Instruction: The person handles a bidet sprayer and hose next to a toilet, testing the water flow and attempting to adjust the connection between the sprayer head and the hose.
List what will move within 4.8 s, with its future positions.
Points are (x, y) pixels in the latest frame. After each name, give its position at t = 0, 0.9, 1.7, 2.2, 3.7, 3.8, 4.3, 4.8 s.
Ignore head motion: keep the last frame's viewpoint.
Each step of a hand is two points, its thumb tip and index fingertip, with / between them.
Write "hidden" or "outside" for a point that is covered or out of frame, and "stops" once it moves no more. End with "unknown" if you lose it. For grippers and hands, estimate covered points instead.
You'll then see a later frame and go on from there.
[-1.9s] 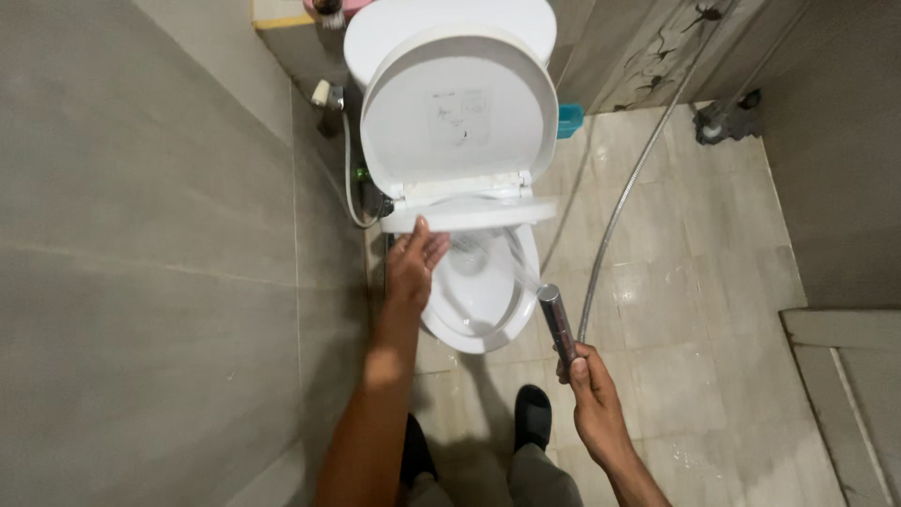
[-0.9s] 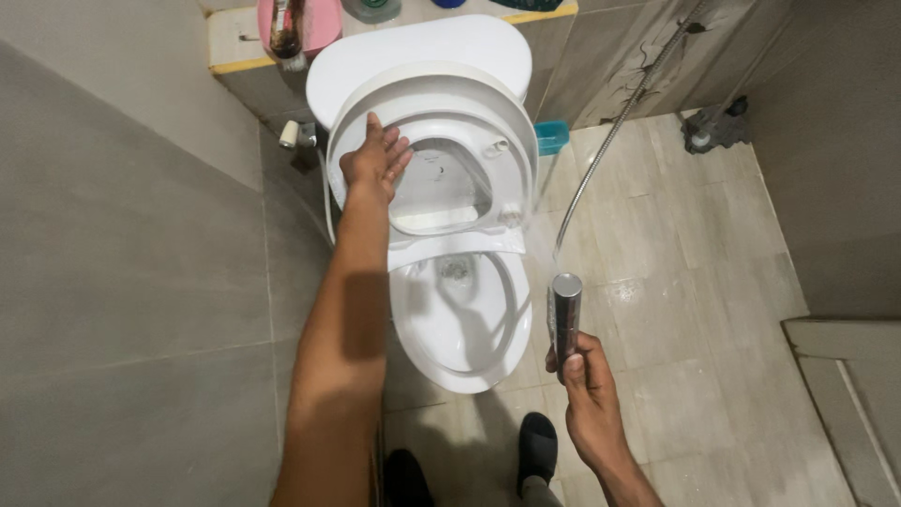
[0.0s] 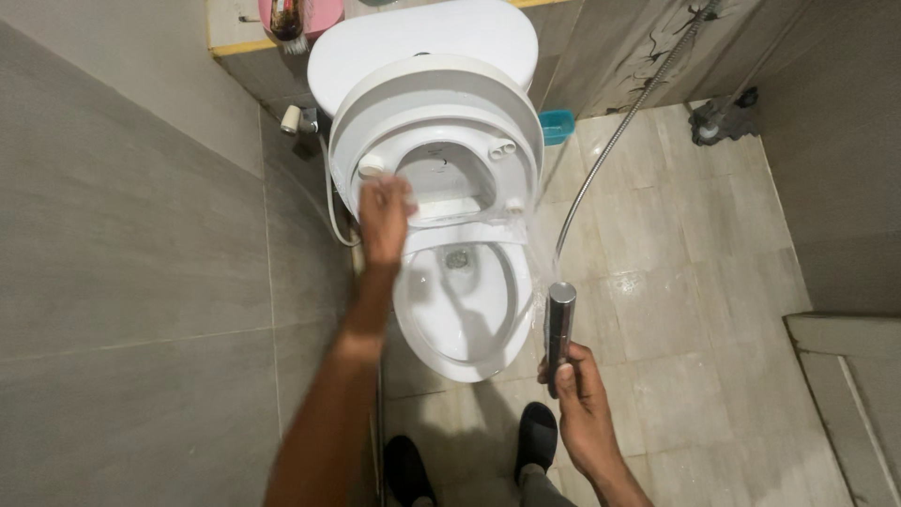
chrome bidet sprayer: (559, 334) (409, 395) (339, 361) (358, 348) (453, 326) (462, 323) (501, 302) (525, 294)
flexible metal hose: (608, 148) (581, 213) (535, 220) (657, 341) (720, 358) (729, 356) (731, 352) (705, 361)
left hand: (394, 179)/(403, 188) (419, 397)/(441, 397) (337, 356)/(367, 358) (342, 334)/(373, 343) (435, 312)/(463, 326) (445, 309)/(472, 324) (508, 297)/(515, 310) (541, 294)/(535, 311)
right hand: (561, 363)/(548, 351) (489, 451)/(492, 415) (498, 372)/(499, 357) (606, 386)/(621, 385) (666, 437)/(686, 450) (673, 438)/(693, 451) (687, 439)/(697, 440) (653, 446)/(666, 454)

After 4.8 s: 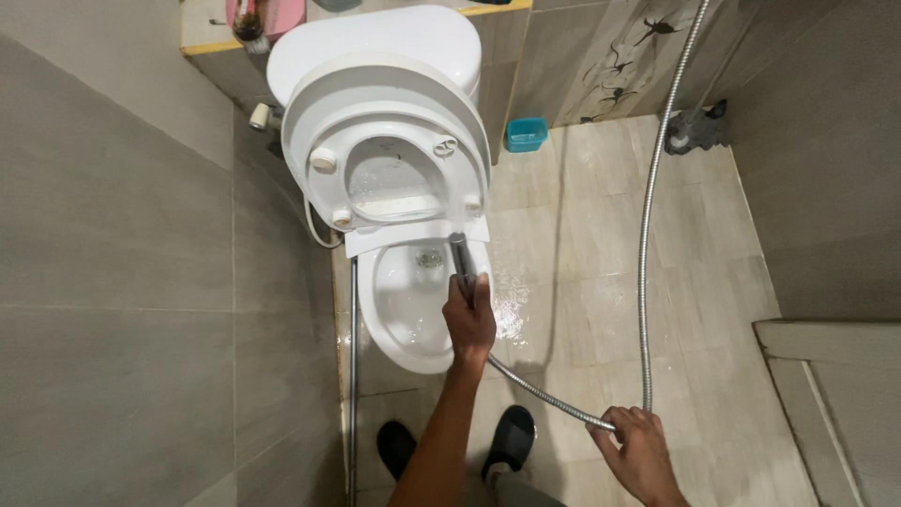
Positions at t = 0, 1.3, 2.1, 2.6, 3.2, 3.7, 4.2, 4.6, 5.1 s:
chrome bidet sprayer: (466, 277) (421, 229) (313, 235) (303, 243) (367, 222) (307, 238) (296, 272) (318, 278) (359, 277)
flexible metal hose: (645, 345) (585, 318) (527, 318) (513, 326) (533, 333) (514, 328) (518, 332) (518, 346) (509, 370)
left hand: (480, 277)/(477, 294) (427, 237)/(433, 247) (323, 240)/(331, 248) (312, 251)/(321, 260) (372, 235)/(376, 241) (315, 244)/(326, 252) (304, 277)/(311, 284) (322, 284)/(332, 287) (354, 284)/(373, 293)
right hand: (593, 427)/(606, 434) (522, 410)/(536, 422) (455, 414)/(468, 424) (442, 421)/(447, 424) (465, 419)/(474, 434) (446, 415)/(458, 423) (448, 423)/(457, 426) (444, 429)/(454, 434) (425, 450)/(436, 457)

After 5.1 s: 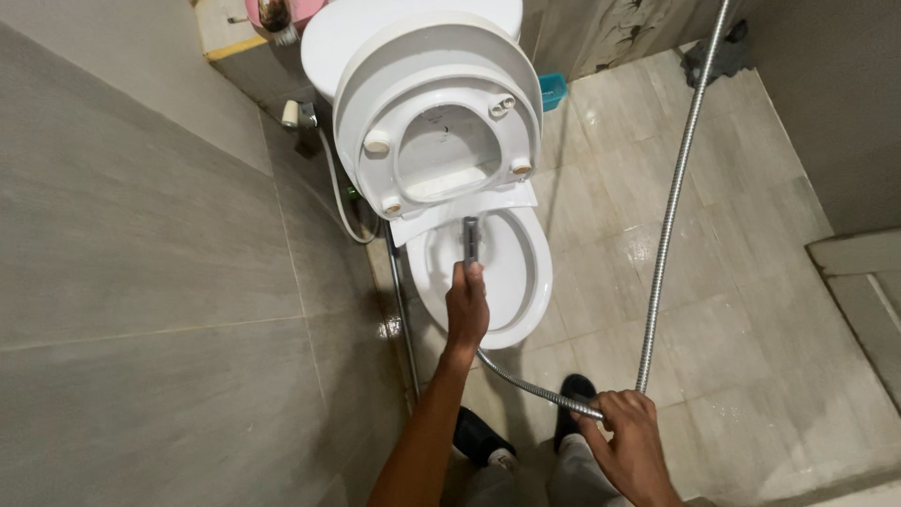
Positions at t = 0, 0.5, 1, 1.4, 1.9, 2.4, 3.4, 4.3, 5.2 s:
chrome bidet sprayer: (470, 259) (455, 259) (532, 260) (518, 264) (553, 302) (547, 307) (508, 374) (421, 377) (384, 309)
flexible metal hose: (650, 324) (664, 318) (718, 309) (735, 306) (752, 309) (756, 313) (703, 338) (637, 328) (624, 321)
left hand: (471, 266)/(482, 274) (464, 266)/(469, 269) (534, 262)/(543, 273) (524, 269)/(535, 274) (557, 305)/(566, 314) (551, 310)/(558, 319) (511, 376)/(524, 390) (427, 382)/(439, 386) (391, 313)/(398, 320)
right hand: (580, 415)/(592, 420) (600, 417)/(611, 418) (661, 408)/(680, 415) (685, 407)/(701, 411) (706, 406)/(720, 410) (714, 417)/(728, 419) (654, 449)/(663, 445) (586, 444)/(591, 439) (560, 437)/(570, 433)

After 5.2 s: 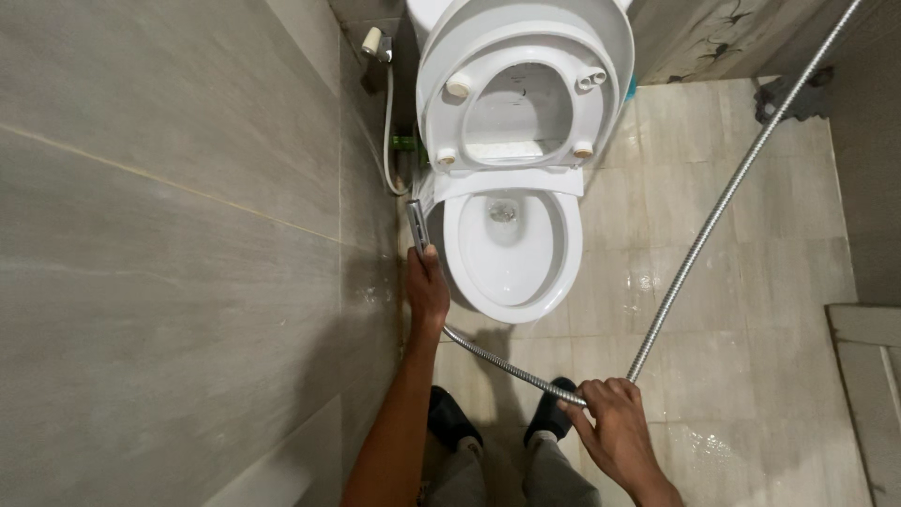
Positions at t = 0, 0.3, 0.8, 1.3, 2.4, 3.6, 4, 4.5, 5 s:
chrome bidet sprayer: (422, 244) (442, 262) (481, 251) (531, 257) (579, 258) (529, 266) (526, 260) (539, 261) (511, 262)
flexible metal hose: (662, 313) (671, 314) (716, 295) (749, 269) (760, 270) (639, 274) (628, 272) (622, 268) (585, 266)
left hand: (430, 249)/(432, 259) (446, 268)/(449, 272) (491, 258)/(491, 266) (542, 266)/(544, 277) (592, 267)/(578, 273) (542, 270)/(530, 266) (534, 266)/(527, 261) (547, 268)/(539, 255) (518, 270)/(512, 256)
right hand: (567, 405)/(576, 404) (572, 404)/(584, 400) (640, 353)/(643, 364) (693, 316)/(698, 328) (694, 330)/(698, 341) (567, 318)/(574, 318) (566, 308)/(571, 310) (566, 298)/(573, 296) (538, 292)/(546, 286)

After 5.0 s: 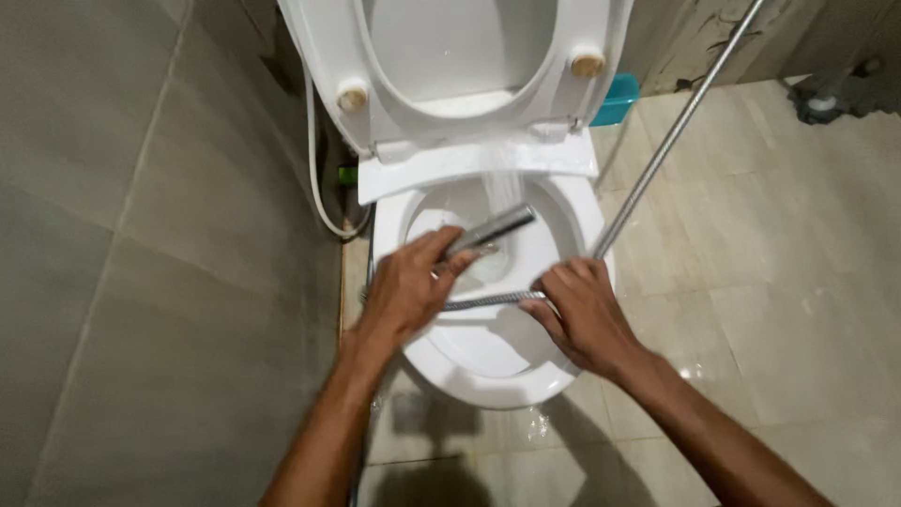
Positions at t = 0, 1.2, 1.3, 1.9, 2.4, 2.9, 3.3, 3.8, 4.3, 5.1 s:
chrome bidet sprayer: (462, 245) (453, 261) (461, 267) (426, 268) (445, 265) (518, 256) (433, 216) (436, 246) (401, 238) (454, 257)
flexible metal hose: (612, 237) (591, 260) (599, 265) (579, 273) (595, 284) (677, 312) (719, 311) (762, 318) (732, 320) (601, 296)
left hand: (475, 255)/(464, 238) (486, 278)/(463, 258) (494, 285)/(475, 261) (459, 283)/(434, 264) (471, 281)/(445, 263) (541, 272)/(524, 254) (438, 205)/(455, 225) (425, 225)/(449, 246) (395, 221)/(415, 235) (470, 272)/(456, 253)
right hand: (522, 305)/(538, 294) (506, 337)/(525, 327) (514, 336)/(530, 325) (492, 344)/(510, 336) (508, 353)/(524, 341) (583, 371)/(600, 360) (629, 356)/(643, 356) (680, 355)/(689, 361) (641, 366)/(657, 362) (513, 369)/(529, 354)

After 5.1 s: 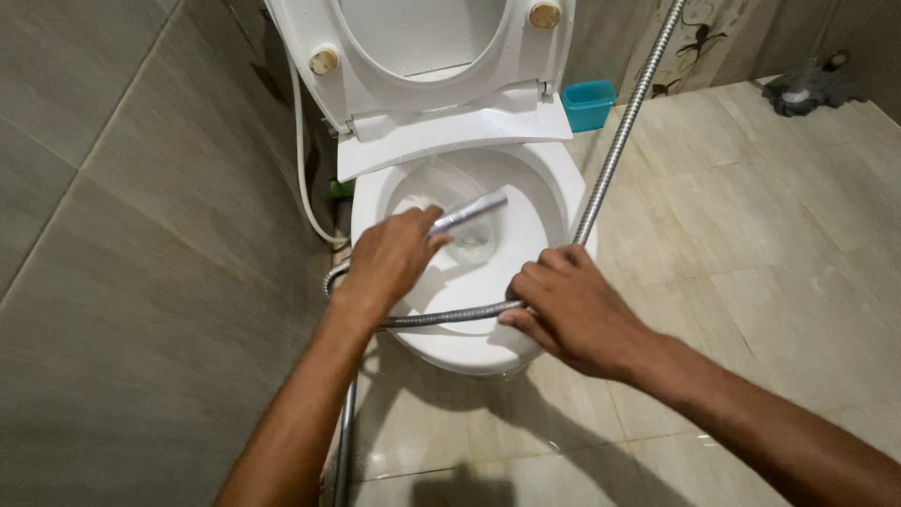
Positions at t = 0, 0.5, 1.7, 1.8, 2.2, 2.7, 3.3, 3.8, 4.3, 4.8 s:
chrome bidet sprayer: (434, 228) (424, 236) (455, 222) (466, 220) (458, 216) (469, 216) (467, 214) (485, 182) (498, 173) (507, 210)
flexible metal hose: (584, 228) (553, 218) (598, 224) (607, 227) (605, 231) (613, 235) (611, 241) (679, 269) (712, 284) (696, 271)
left hand: (451, 239)/(436, 226) (440, 247)/(437, 228) (466, 238)/(468, 216) (478, 235)/(479, 213) (471, 229)/(470, 209) (482, 231)/(482, 209) (478, 229)/(479, 205) (499, 190)/(488, 166) (501, 181)/(498, 180) (513, 212)/(506, 221)
right hand: (503, 320)/(519, 306) (471, 296)/(488, 291) (516, 298)/(536, 301) (524, 297)/(543, 301) (522, 304)/(544, 308) (525, 307)/(547, 311) (526, 314)/(551, 320) (591, 352)/(608, 345) (621, 364)/(644, 360) (617, 353)/(636, 357)

